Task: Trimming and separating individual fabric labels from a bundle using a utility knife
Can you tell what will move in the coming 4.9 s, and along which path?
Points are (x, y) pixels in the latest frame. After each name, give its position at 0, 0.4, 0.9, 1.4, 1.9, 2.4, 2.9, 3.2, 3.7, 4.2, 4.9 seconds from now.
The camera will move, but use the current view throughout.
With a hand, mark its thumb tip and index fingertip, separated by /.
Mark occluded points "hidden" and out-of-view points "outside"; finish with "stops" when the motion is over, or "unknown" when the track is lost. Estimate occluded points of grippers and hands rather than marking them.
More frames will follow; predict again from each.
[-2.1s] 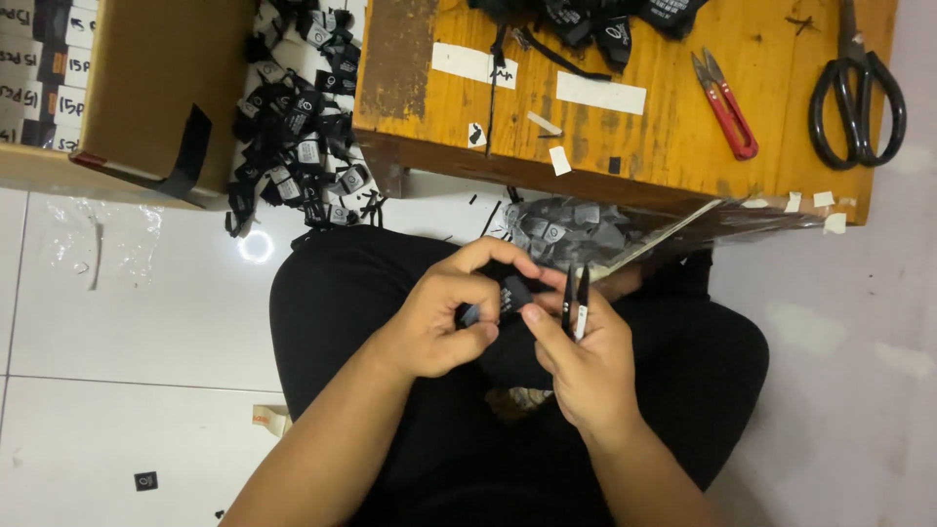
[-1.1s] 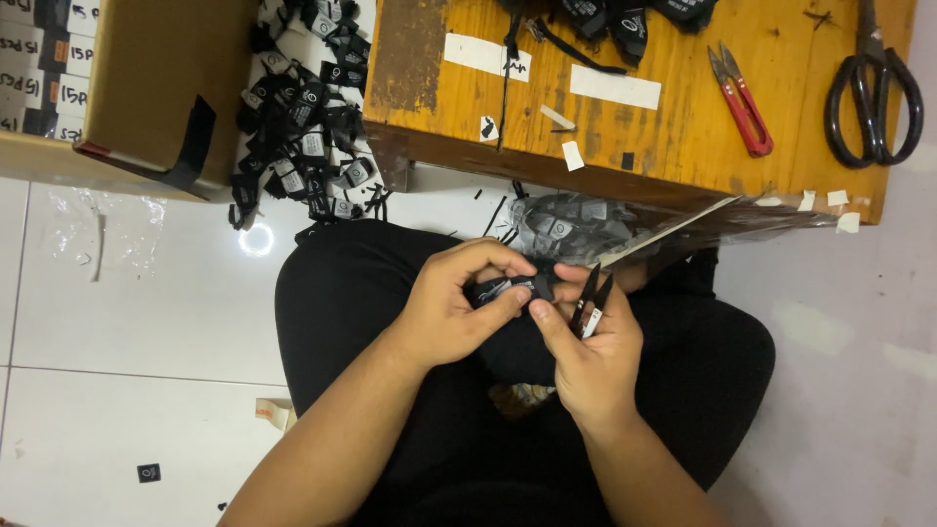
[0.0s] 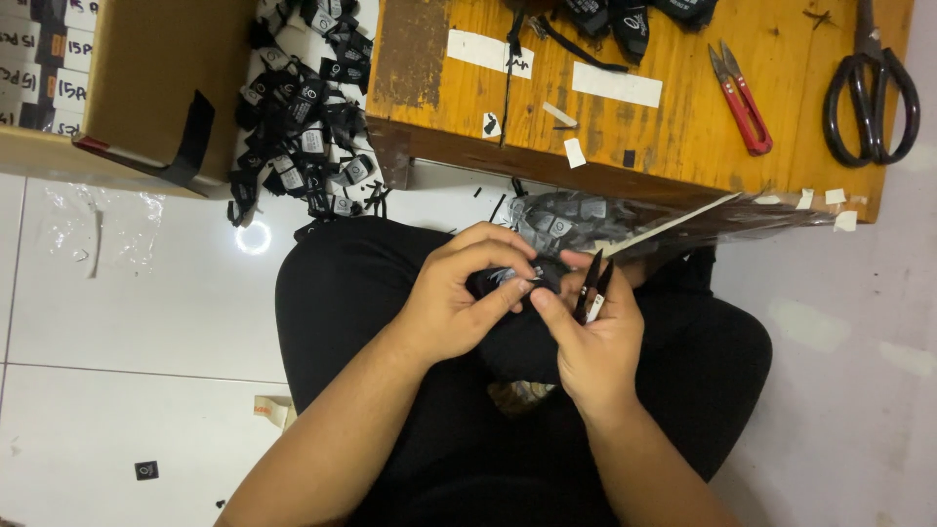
black thread snips with white tag: (593, 288) (599, 310) (579, 304) (589, 298) (585, 299) (585, 294) (585, 290) (575, 315) (550, 324) stops
left hand: (530, 278)/(530, 276) (527, 276)/(526, 271) (530, 281)/(530, 264) (516, 279)/(523, 276) (519, 296)/(520, 293) (521, 304)/(525, 302) (519, 301)/(523, 300) (518, 291)/(522, 290) (521, 293)/(527, 299) stops
right hand: (542, 289)/(570, 257) (546, 307)/(562, 273) (531, 300)/(535, 290) (548, 293)/(540, 284) (540, 297)/(543, 286) (548, 293)/(542, 282) (550, 287)/(545, 275) (587, 292)/(540, 298) (556, 312)/(520, 314) stops

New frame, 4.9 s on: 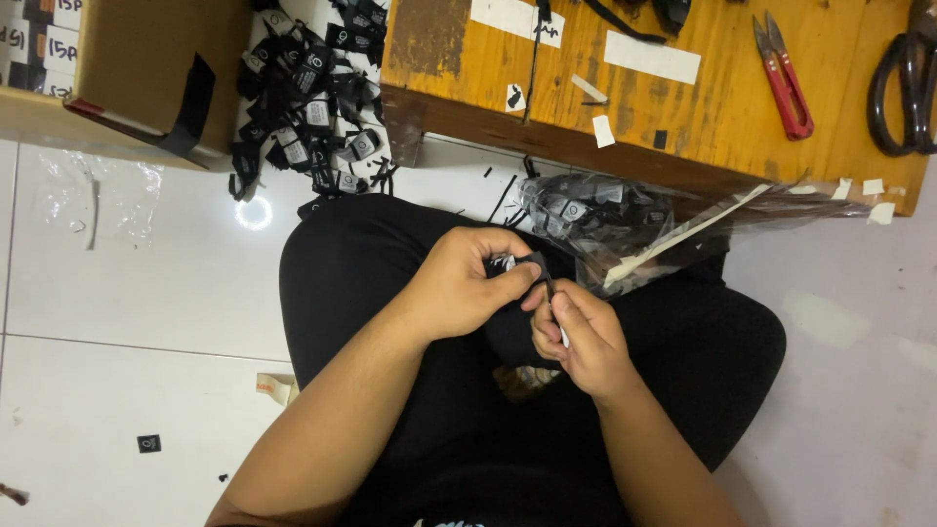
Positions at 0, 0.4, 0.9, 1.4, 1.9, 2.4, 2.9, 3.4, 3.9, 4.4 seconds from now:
bundle of black fabric labels: (515, 265) (515, 265) (516, 265) (517, 265) (521, 270) (523, 276) (528, 278) stops
left hand: (531, 274)/(539, 277) (532, 274)/(540, 277) (530, 273)/(538, 276) (528, 273)/(535, 279) (531, 279)/(533, 288) (531, 282)/(537, 300) (533, 281)/(537, 305) (533, 274)/(532, 300) (538, 275)/(524, 303) (538, 275)/(522, 303)

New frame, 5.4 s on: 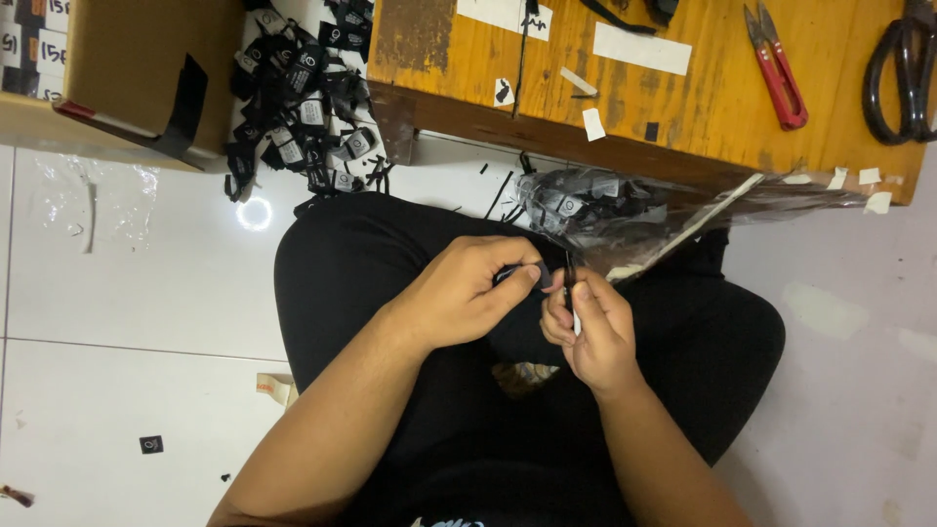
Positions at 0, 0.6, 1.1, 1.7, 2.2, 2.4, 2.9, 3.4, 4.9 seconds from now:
bundle of black fabric labels: (523, 274) (525, 273) (513, 260) (531, 269) (528, 269) (525, 267) (526, 259) (513, 257) (509, 257)
black thread snips with white tag: (572, 293) (594, 291) (572, 313) (608, 297) (599, 292) (598, 289) (618, 295) (574, 278) (550, 287)
left hand: (531, 265)/(531, 287) (534, 272)/(534, 280) (546, 257)/(534, 241) (544, 279)/(549, 252) (540, 277)/(546, 254) (545, 277)/(542, 254) (541, 262)/(534, 254) (530, 256)/(529, 253) (531, 260)/(535, 267)
right hand: (581, 282)/(547, 283) (543, 289)/(556, 274) (527, 287)/(537, 287) (566, 284)/(580, 276) (559, 282)/(569, 276) (558, 278)/(566, 274) (571, 274)/(584, 265) (560, 275)/(539, 269) (568, 272)/(524, 288)

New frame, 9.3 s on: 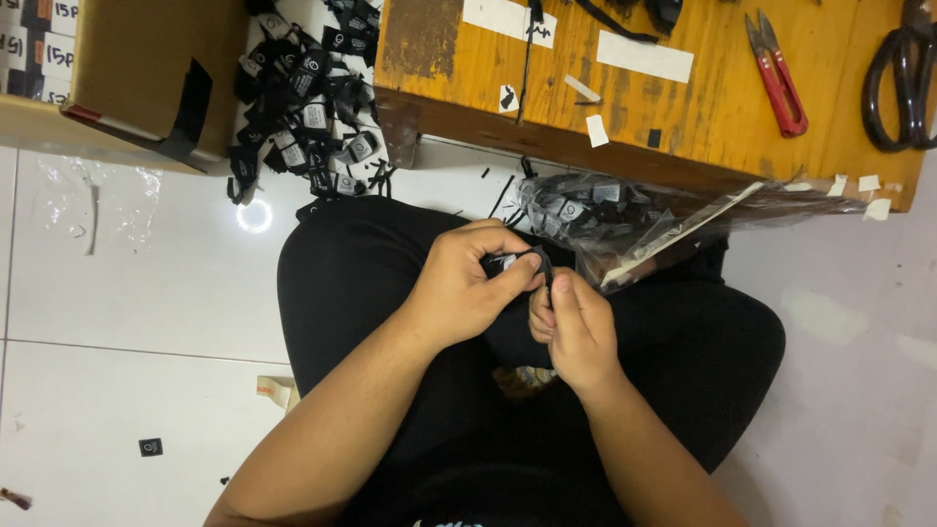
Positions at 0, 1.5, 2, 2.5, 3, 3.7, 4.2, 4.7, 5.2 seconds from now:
bundle of black fabric labels: (512, 262) (514, 265) (521, 269) (520, 271) (521, 272) (509, 267) (522, 279) (526, 272) (519, 259)
black thread snips with white tag: (549, 285) (552, 288) (558, 289) (556, 288) (555, 289) (586, 279) (589, 283) (599, 285) (606, 282)
left hand: (534, 263)/(536, 272) (534, 265)/(537, 274) (540, 269)/(543, 277) (539, 271)/(542, 281) (538, 271)/(541, 283) (534, 270)/(541, 275) (547, 297)/(515, 304) (536, 277)/(544, 262) (533, 264)/(538, 243)
right hand: (567, 272)/(528, 292) (569, 274)/(532, 302) (578, 274)/(538, 304) (576, 271)/(538, 311) (571, 271)/(537, 306) (561, 276)/(549, 270) (549, 281)/(548, 269) (554, 283)/(558, 270) (570, 277)/(562, 267)

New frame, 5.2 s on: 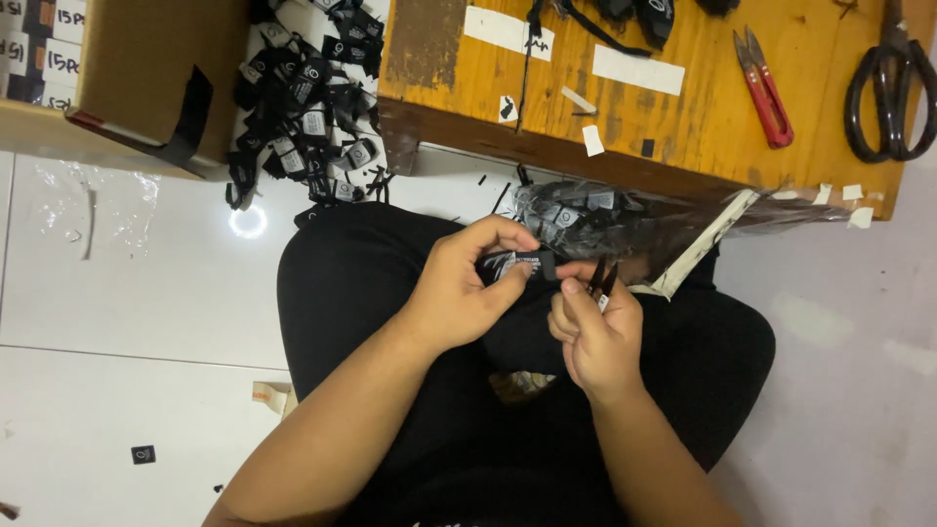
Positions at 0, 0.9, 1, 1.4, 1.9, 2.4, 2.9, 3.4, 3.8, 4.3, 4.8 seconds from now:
black thread snips with white tag: (602, 287) (596, 285) (603, 280) (595, 279) (591, 280) (591, 279) (589, 287) (558, 302) stops
right hand: (567, 282)/(559, 272) (558, 279)/(555, 269) (565, 275)/(558, 267) (554, 277)/(555, 265) (550, 278)/(554, 267) (549, 281)/(554, 271) (594, 272)/(562, 257) (571, 287)/(534, 288) (567, 288)/(530, 300) stops

